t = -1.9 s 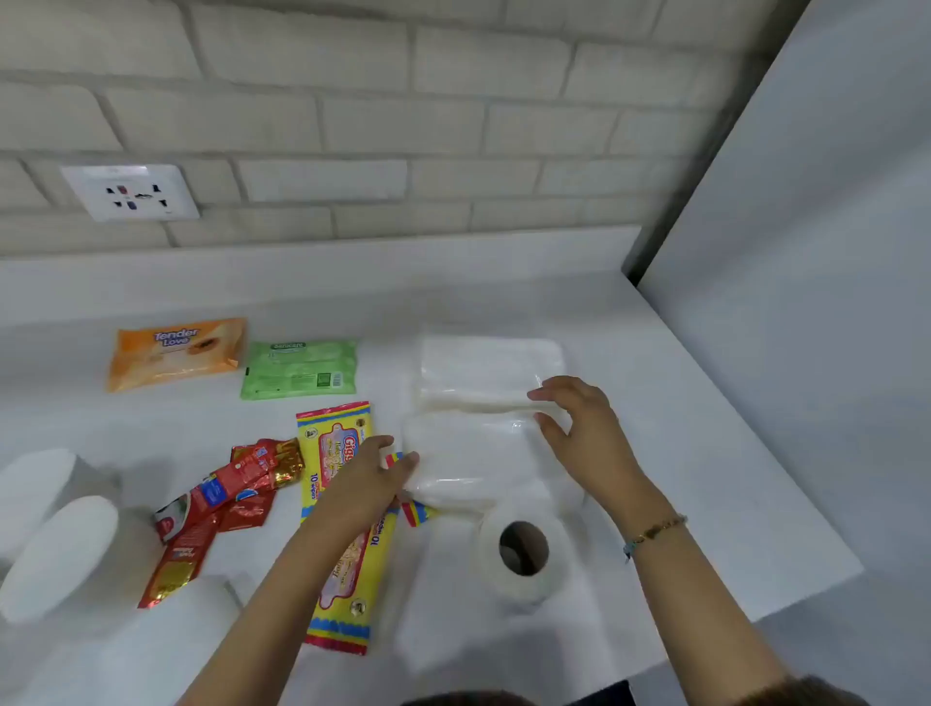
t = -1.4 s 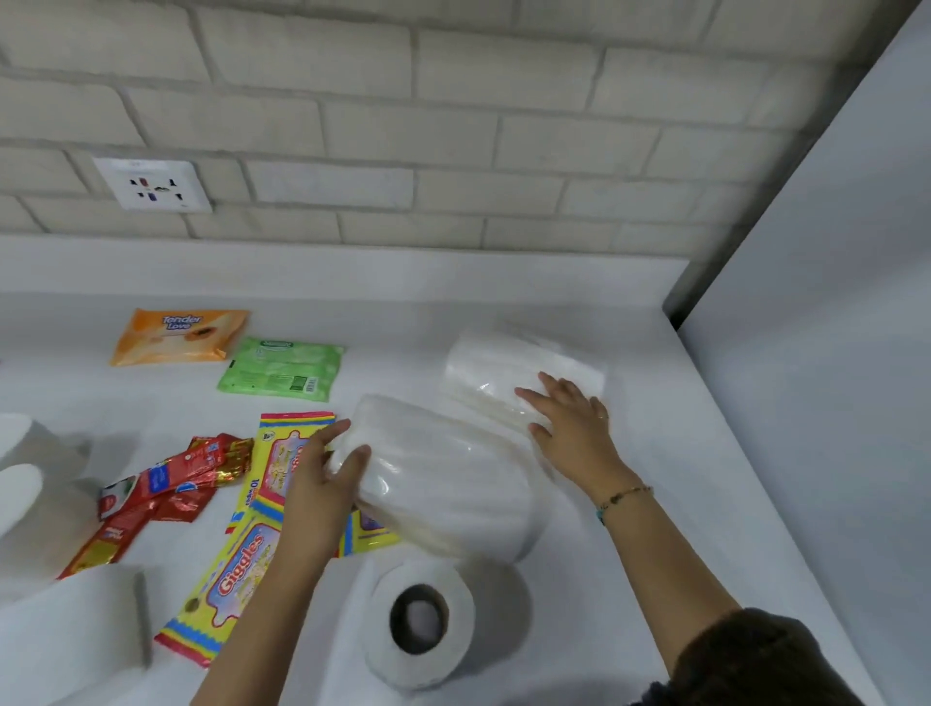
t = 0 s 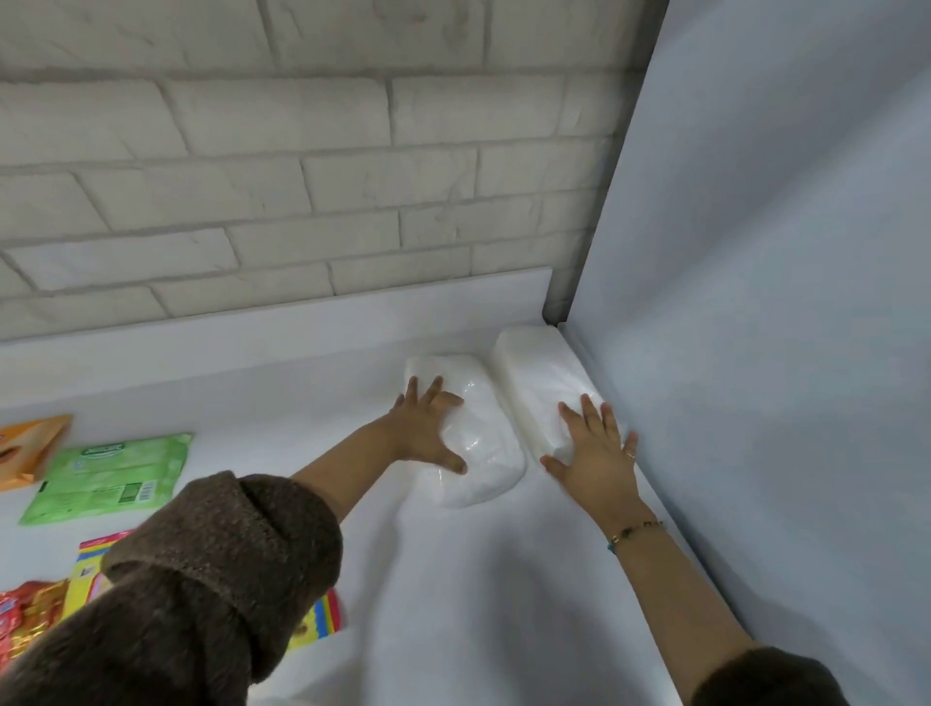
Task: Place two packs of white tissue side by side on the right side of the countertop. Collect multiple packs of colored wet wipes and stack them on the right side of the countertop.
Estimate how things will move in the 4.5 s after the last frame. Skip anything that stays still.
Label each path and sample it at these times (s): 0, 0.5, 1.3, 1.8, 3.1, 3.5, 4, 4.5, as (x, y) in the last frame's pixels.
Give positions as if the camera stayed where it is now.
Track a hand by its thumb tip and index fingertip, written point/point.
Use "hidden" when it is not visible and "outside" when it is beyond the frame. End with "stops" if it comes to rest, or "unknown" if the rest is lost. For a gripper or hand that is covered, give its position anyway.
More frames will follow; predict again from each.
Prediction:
yellow wet wipes pack: (308, 619) (308, 619) (329, 542) (345, 473) (98, 528) stops
yellow wet wipes pack: outside outside outside (235, 605) (268, 460) stops
yellow wet wipes pack: (96, 571) (96, 571) (96, 571) (96, 571) (114, 581) (125, 581) (168, 532) (337, 432)
green wet wipes pack: (109, 477) (109, 477) (109, 477) (109, 477) (109, 477) (109, 477) (107, 478) (155, 492)
left hand: (466, 471)/(459, 396) (164, 560)/(176, 532) outside/(179, 685) (263, 641)/(260, 581) (31, 678)/(44, 633) outside (150, 513)/(140, 473) (179, 543)/(171, 521)
right hand: (545, 451)/(565, 399) (387, 579)/(366, 543) (308, 640)/(314, 568) (340, 548)/(348, 493) (186, 624)/(149, 579) (149, 624)/(120, 603) (233, 489)/(216, 500) (356, 464)/(375, 442)

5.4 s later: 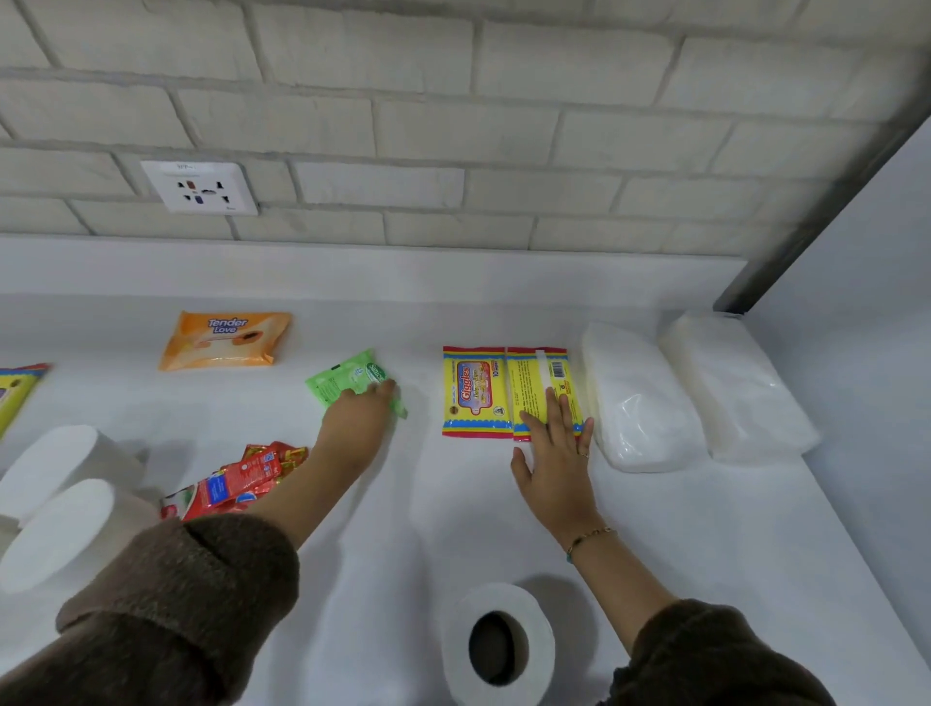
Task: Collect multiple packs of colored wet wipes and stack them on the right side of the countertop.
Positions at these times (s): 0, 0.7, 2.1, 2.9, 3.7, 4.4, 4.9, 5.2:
green wet wipes pack: (354, 384) (476, 387) (473, 405) stops
orange wet wipes pack: (225, 339) (225, 339) (225, 339) (202, 373) (248, 370) (550, 371) (540, 374) (540, 377)
yellow wet wipes pack: (15, 393) (15, 393) (15, 393) (2, 408) (117, 351) (430, 364) (474, 385) (479, 389)
left hand: (366, 415)/(383, 380) (497, 433)/(498, 386) outside outside (79, 360)/(100, 326) (420, 378)/(421, 327) (479, 400)/(470, 359) (478, 398)/(472, 358)
right hand: (521, 446)/(524, 416) (522, 448)/(532, 407) (164, 452)/(160, 424) (206, 420)/(200, 396) (246, 386)/(256, 364) (589, 392)/(566, 352) (507, 412)/(523, 368) (510, 420)/(530, 379)

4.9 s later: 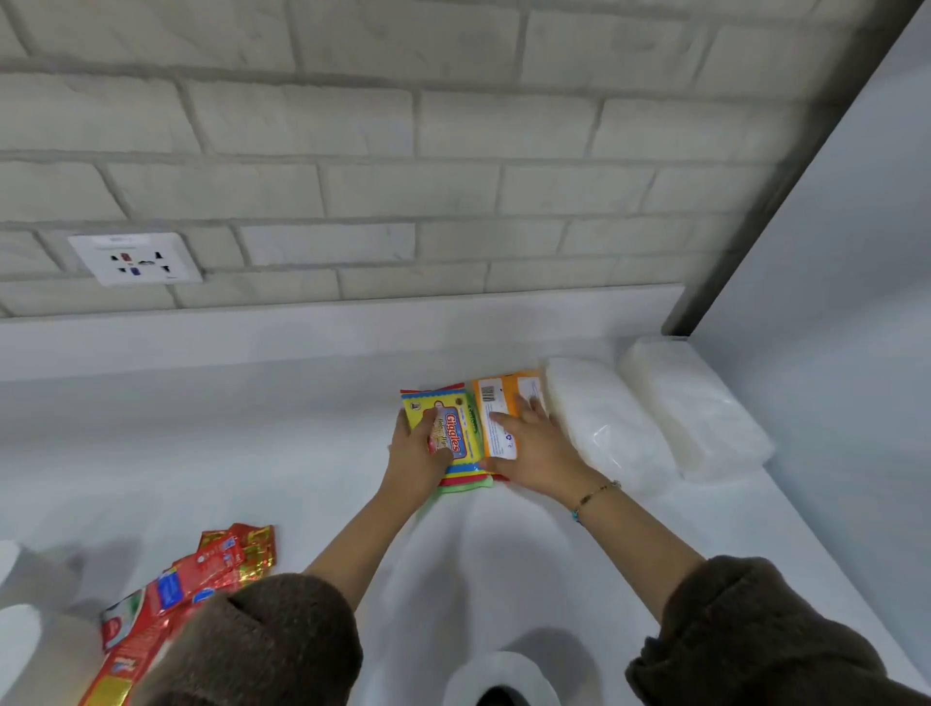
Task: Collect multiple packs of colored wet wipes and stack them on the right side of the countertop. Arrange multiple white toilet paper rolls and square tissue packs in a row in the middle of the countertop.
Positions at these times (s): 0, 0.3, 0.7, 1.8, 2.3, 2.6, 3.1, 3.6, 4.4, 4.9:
yellow wet wipes pack: hidden hidden hidden outside outside outside (319, 583) (510, 421) stops
left hand: (451, 450)/(438, 408) (451, 447)/(441, 407) (397, 481)/(418, 452) outside outside outside (134, 663)/(157, 655) (317, 551)/(346, 533) outside/(13, 598) outside
right hand: (481, 459)/(493, 411) (485, 467)/(501, 422) (433, 492)/(440, 443) outside outside outside (336, 625)/(326, 597) (537, 473)/(519, 454) (175, 672)/(200, 599) outside/(133, 703)

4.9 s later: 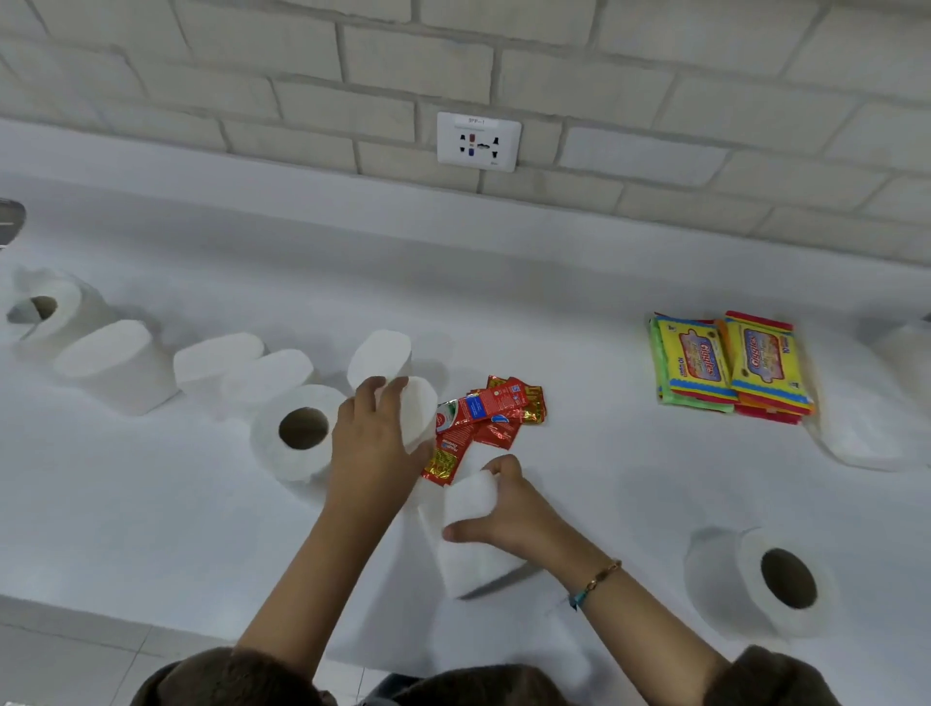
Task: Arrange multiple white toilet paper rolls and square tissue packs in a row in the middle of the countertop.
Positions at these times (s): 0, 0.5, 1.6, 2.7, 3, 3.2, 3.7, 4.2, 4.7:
white flattened coreless tissue roll: (477, 536) (618, 360) (621, 329) stops
white flattened coreless tissue roll: (412, 418) (502, 357) (568, 315) stops
white flattened coreless tissue roll: (380, 360) (380, 360) (380, 360) (391, 354) (450, 328) (487, 310) (526, 296) (530, 304) (530, 304)
white flattened coreless tissue roll: (268, 383) (268, 383) (268, 383) (311, 362) (376, 328) (420, 312) (474, 293) stops
white flattened coreless tissue roll: (116, 365) (116, 365) (116, 365) (116, 365) (116, 365) (116, 365) (116, 365) (116, 365) (144, 347)
left hand: (437, 443)/(401, 380) (518, 362)/(503, 301) (494, 318)/(502, 299) (291, 397)/(316, 339) (369, 356)/(380, 299) (406, 346)/(422, 291) (463, 322)/(472, 273) (375, 305)/(389, 283) (133, 350)/(142, 312)
right hand: (440, 525)/(479, 467) (620, 351)/(663, 349) (530, 378)/(556, 348) (384, 387)/(385, 344) (452, 381)/(447, 331) (494, 369)/(488, 320) (530, 348)/(525, 303) (438, 319)/(446, 289) (172, 384)/(200, 330)

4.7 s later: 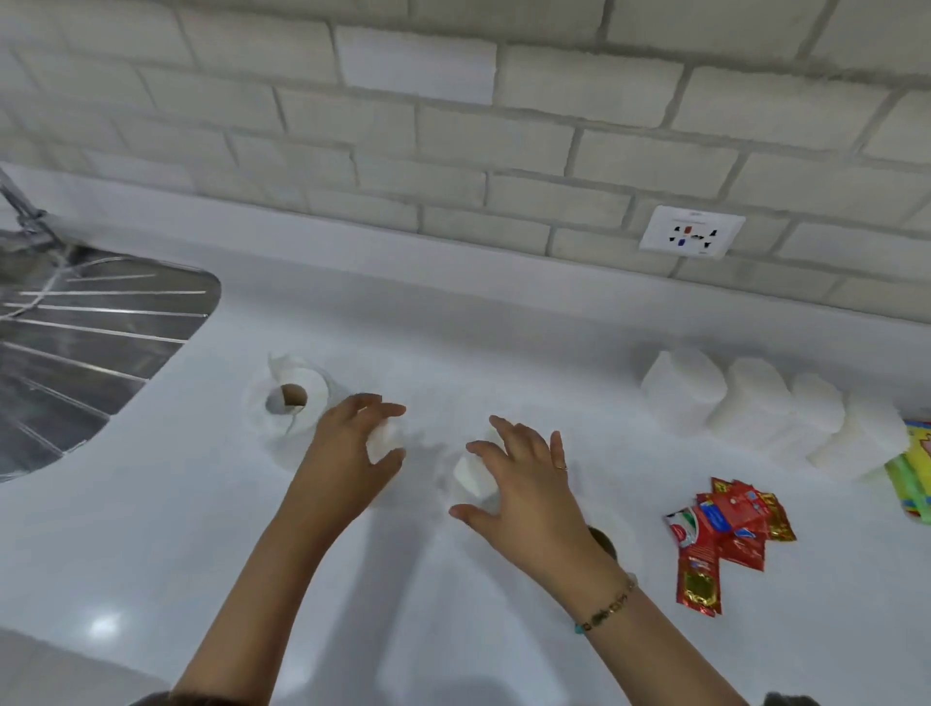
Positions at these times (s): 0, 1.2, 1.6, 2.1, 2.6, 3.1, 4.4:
white flattened coreless tissue roll: (474, 477) (617, 380) stops
white flattened coreless tissue roll: (381, 441) (566, 372) (573, 373) stops
white toilet paper roll: (599, 542) (599, 542) (599, 542) (555, 531) (495, 369) (501, 359) (504, 372)
white toilet paper roll with torn end: (291, 409) (291, 409) (291, 409) (291, 409) (295, 405) (393, 351) (430, 347)
left hand: (398, 454)/(402, 413) (589, 387)/(574, 341) (585, 384)/(562, 343) (398, 423)/(409, 398) (333, 437)/(296, 391) (403, 386)/(401, 345) (867, 654)/(883, 631)
right hand: (451, 497)/(465, 435) (639, 407)/(631, 359) (594, 495)/(605, 435) (531, 574)/(532, 484) (470, 381)/(491, 335) (475, 364)/(498, 323) outside

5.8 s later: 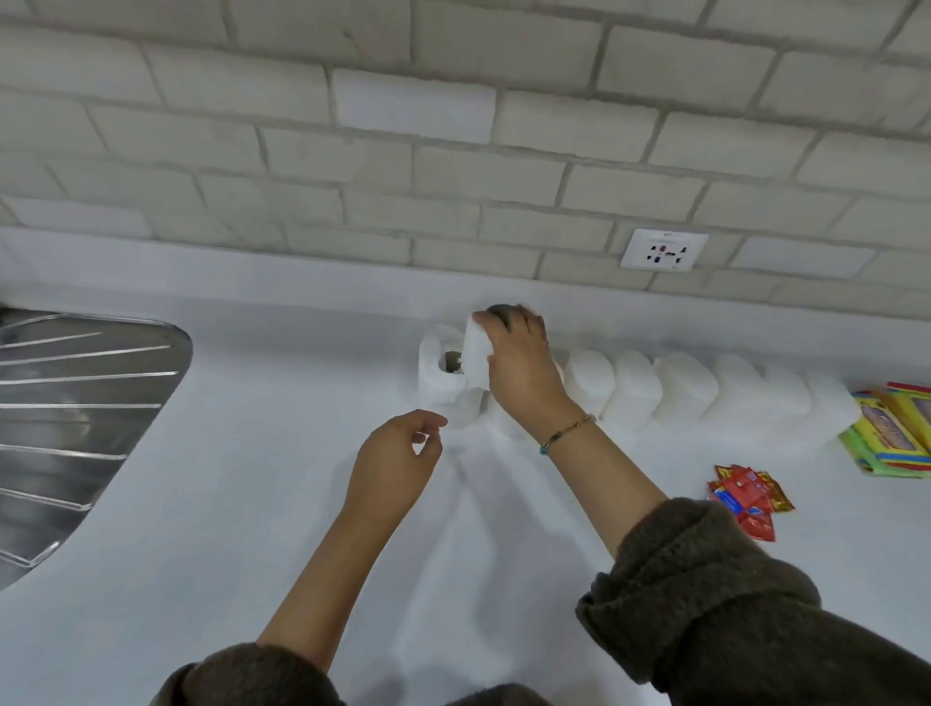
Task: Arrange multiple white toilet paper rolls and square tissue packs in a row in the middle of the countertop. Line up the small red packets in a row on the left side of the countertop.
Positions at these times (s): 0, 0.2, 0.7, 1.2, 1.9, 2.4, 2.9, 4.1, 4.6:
red sachet with blue label: (735, 496) (735, 496) (735, 496) (714, 507) (462, 502) (299, 434) (250, 383) (239, 380) (239, 380)
red and gold sachet: (733, 545) (733, 545) (733, 545) (735, 557) (511, 519) (330, 460) (279, 386) (263, 392) (263, 392)
left hand: (432, 434)/(445, 421) (465, 443)/(478, 430) (642, 527)/(657, 520) (706, 568)/(708, 524) (453, 570)/(456, 539) (274, 487)/(281, 467) (243, 416)/(239, 407) (424, 457)/(444, 446) (659, 514)/(677, 498)
right hand: (511, 368)/(482, 324) (533, 370)/(527, 322) (731, 532)/(734, 506) (736, 600)/(720, 560) (517, 572)/(500, 542) (347, 523)/(326, 466) (267, 428)/(270, 393) (548, 491)/(545, 455) (735, 523)/(727, 495)

